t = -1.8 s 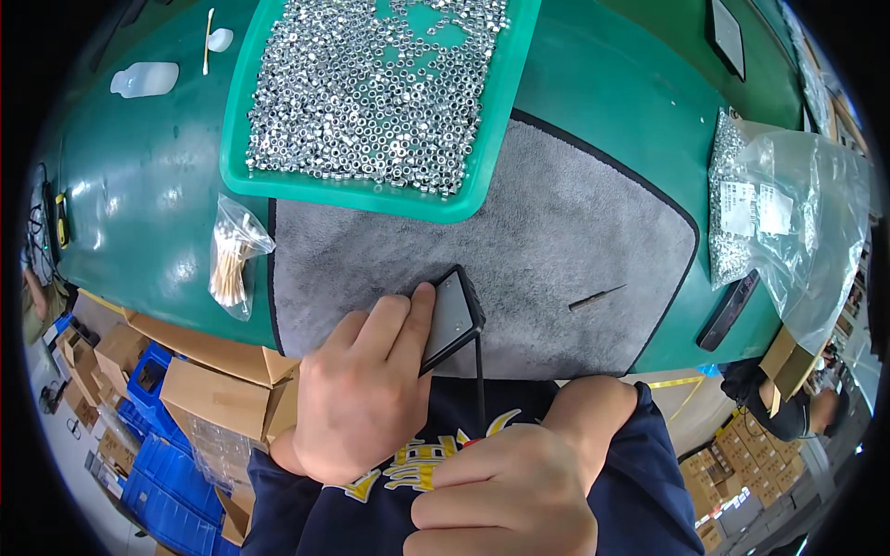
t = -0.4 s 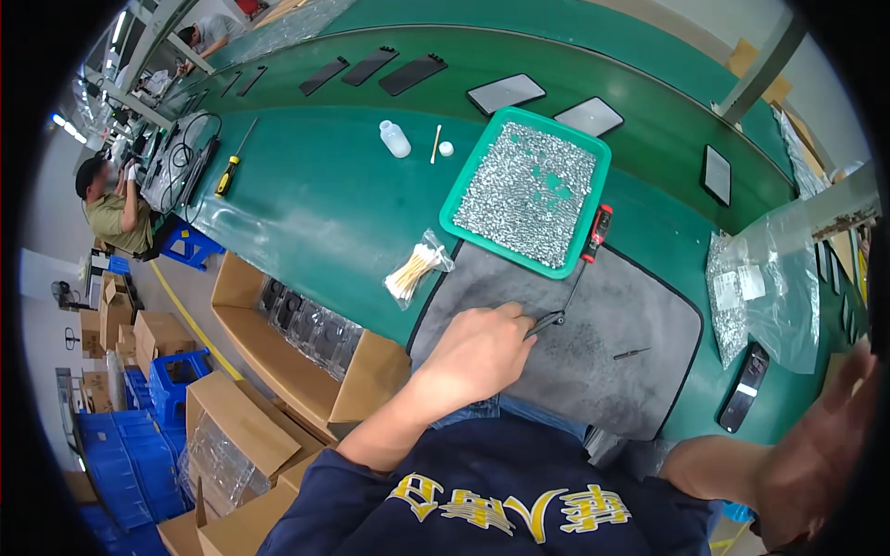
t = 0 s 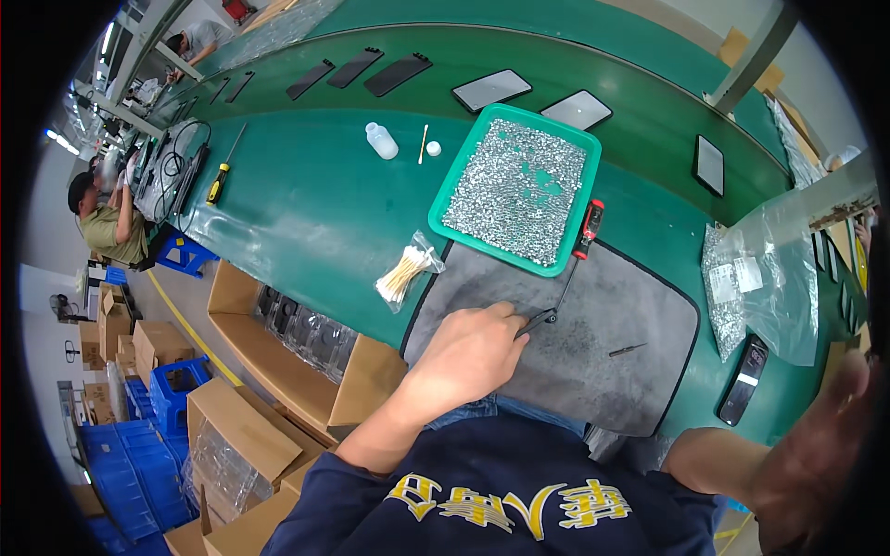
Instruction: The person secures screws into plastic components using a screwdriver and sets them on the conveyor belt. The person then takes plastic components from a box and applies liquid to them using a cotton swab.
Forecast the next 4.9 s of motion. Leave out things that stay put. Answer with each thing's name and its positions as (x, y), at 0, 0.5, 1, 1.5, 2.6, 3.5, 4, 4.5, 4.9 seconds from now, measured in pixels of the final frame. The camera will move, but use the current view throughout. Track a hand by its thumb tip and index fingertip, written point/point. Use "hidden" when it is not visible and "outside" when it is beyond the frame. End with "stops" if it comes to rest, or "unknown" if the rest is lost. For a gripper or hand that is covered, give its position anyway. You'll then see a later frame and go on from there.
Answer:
black plastic component with mirror face: (531, 321) (521, 321) (452, 70) (437, 70) stops
black plastic component with mirror face: (491, 90) (491, 90) (491, 90) (507, 84) (571, 97) stops
black plastic component with mirror face: (576, 111) (576, 111) (576, 111) (576, 111) (654, 120) (626, 111) stops

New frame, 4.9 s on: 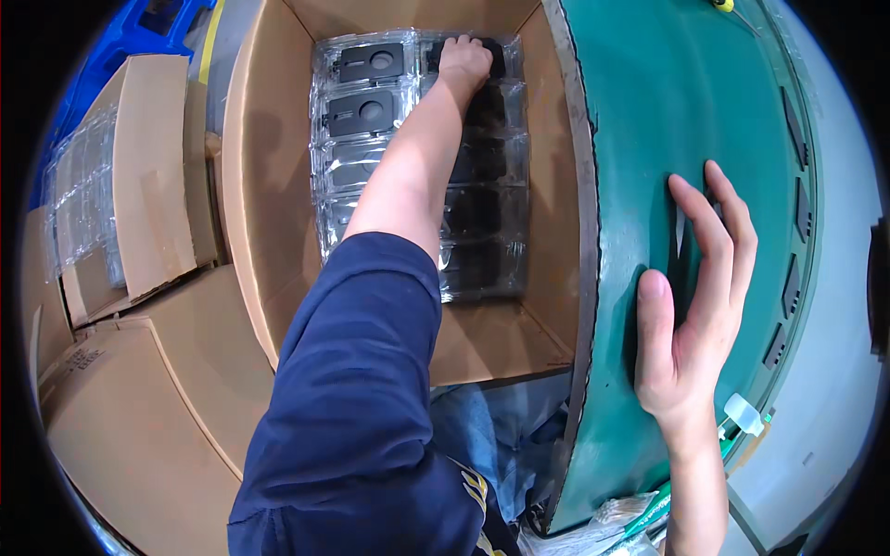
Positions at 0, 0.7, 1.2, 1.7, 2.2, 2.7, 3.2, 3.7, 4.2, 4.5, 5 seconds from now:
stack of black hinged plastic plates: (470, 60) (402, 25) (379, 54) (365, 102) (358, 88) outside outside outside outside outside outside
left hand: (482, 61)/(479, 57) (399, 38)/(395, 35) (383, 71)/(377, 63) (377, 115)/(369, 107) (376, 109)/(360, 103) outside outside outside outside/(623, 542) outside outside/(612, 545)
right hand: (654, 271)/(673, 188) (655, 270)/(675, 185) (650, 271)/(674, 185) (652, 258)/(671, 180) (639, 250)/(668, 176) (497, 514)/(633, 480) outside/(648, 541) outside/(584, 554) outside outside outside/(626, 547)

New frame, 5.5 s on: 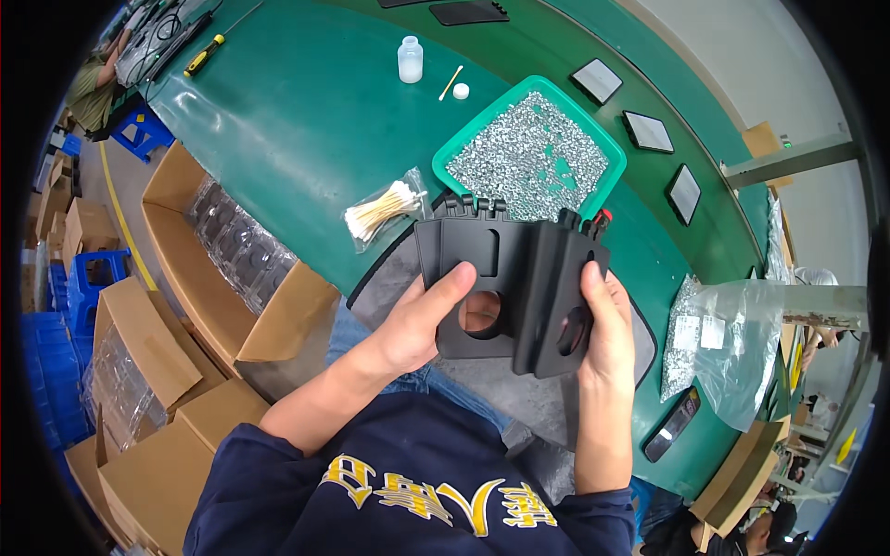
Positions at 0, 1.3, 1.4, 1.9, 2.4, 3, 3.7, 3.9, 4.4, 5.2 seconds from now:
stack of black hinged plastic plates: (508, 289) (486, 332) (494, 340) (492, 302) (484, 293) (486, 317) (491, 320) (488, 322) (452, 306) (465, 311)
cotton swab: (451, 82) (452, 91) (457, 89) (506, 22) (476, 12) (419, 17) (415, 37) (410, 40) (435, 66) (524, 178)
left hand: (478, 284)/(498, 263) (460, 350)/(493, 290) (464, 353)/(501, 297) (479, 332)/(504, 273) (476, 325)/(495, 267) (457, 347)/(496, 280) (464, 344)/(500, 283) (461, 346)/(497, 284) (444, 341)/(468, 275) (459, 343)/(490, 279)
right hand: (574, 273)/(561, 265) (475, 80)/(469, 78) (474, 80)/(472, 78) (522, 47)/(510, 47) (490, 10)/(483, 6) (434, 15)/(435, 0) (427, 34)/(425, 30) (422, 39)/(419, 36) (407, 39)/(406, 35) (549, 130)/(537, 103)

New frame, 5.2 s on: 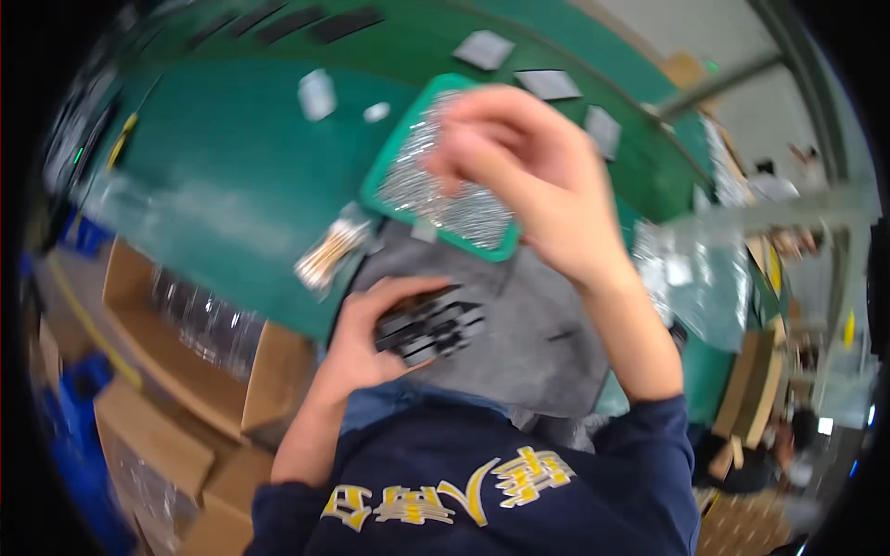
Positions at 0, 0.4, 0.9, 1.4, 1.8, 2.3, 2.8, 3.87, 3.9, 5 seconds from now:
stack of black hinged plastic plates: (428, 325) (424, 331) (414, 333) (420, 329) (419, 327) (423, 328) (422, 329) (412, 334) (413, 332) (429, 294)
cotton swab: (434, 202) (454, 318) (459, 262) (457, 310) (437, 322) (431, 279) (427, 295) (421, 295) (421, 303) (308, 171)
left hand: (433, 356)/(441, 288) (429, 355)/(436, 286) (445, 349)/(428, 285) (457, 353)/(429, 294) (461, 347)/(429, 296) (458, 349)/(430, 299) (456, 350)/(427, 298) (448, 362)/(418, 299) (450, 358)/(420, 298) (451, 331)/(421, 287)
right hand: (446, 143)/(427, 118) (464, 283)/(453, 254) (486, 226)/(469, 198) (480, 277)/(478, 245) (441, 298)/(438, 279) (432, 257)/(428, 238) (419, 271)/(409, 248) (419, 258)/(411, 238) (419, 265)/(411, 246) (316, 134)/(312, 129)

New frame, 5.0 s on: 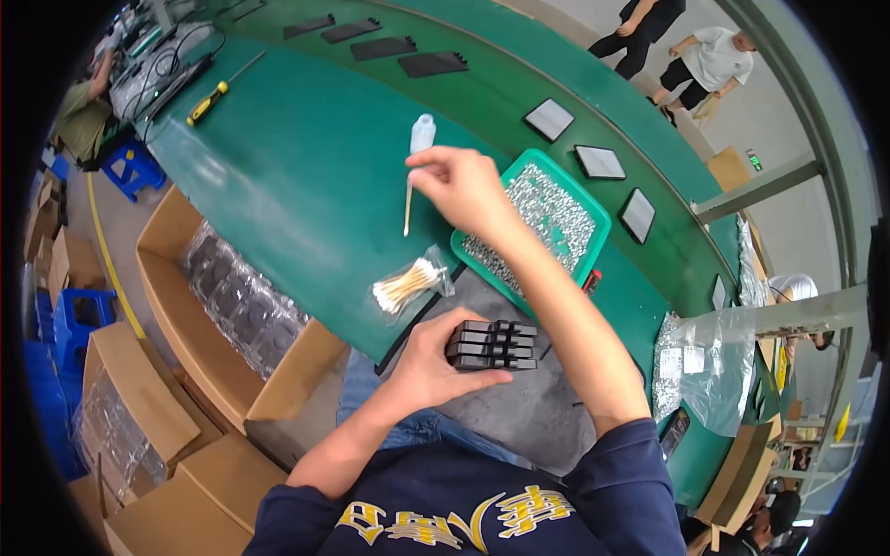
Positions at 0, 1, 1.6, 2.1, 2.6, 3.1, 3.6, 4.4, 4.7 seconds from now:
stack of black hinged plastic plates: (492, 345) (534, 205) (455, 94) (455, 85) stops
cotton swab: (409, 206) (400, 222) stops
left hand: (498, 381)/(484, 337) (418, 376)/(376, 251) (158, 361)/(158, 346) (296, 345)/(288, 348) (272, 335)/(271, 339) (280, 348)/(278, 344) (269, 336)/(266, 337) unknown
right hand: (425, 175)/(420, 169) (546, 280)/(532, 182) (495, 95)/(450, 71) (567, 108)/(534, 68) (450, 371)/(405, 357) (349, 434)/(340, 428) (344, 427)/(338, 420) (367, 416)/(350, 409) (364, 413)/(347, 406)

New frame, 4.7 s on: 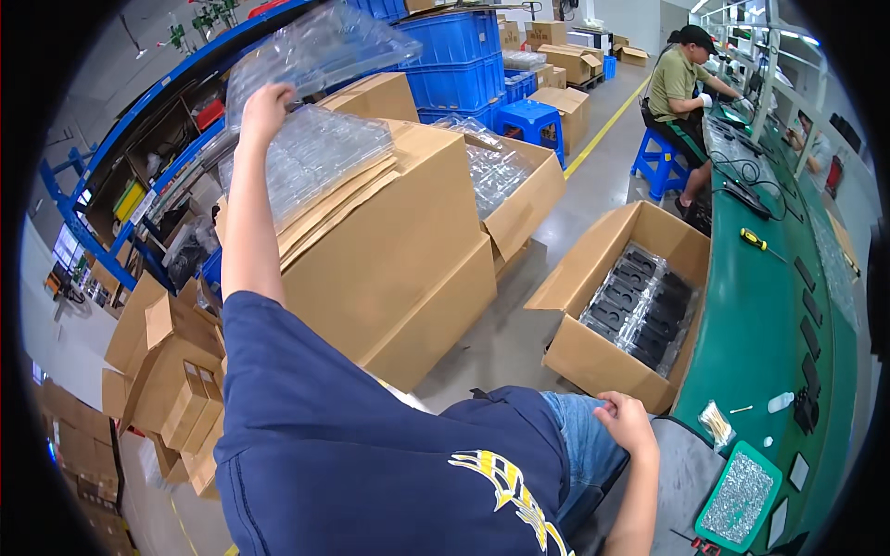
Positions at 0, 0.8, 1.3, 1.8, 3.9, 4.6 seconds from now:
clear plastic packing tray: (323, 58) (323, 156) stops
stack of black hinged plastic plates: hidden hidden hidden (622, 332) (586, 340) (611, 286)
left hand: (286, 97)/(290, 93) (299, 178)/(279, 184) (626, 271)/(621, 264) (635, 362)/(638, 353) (582, 363)/(578, 355) (612, 297)/(606, 293)

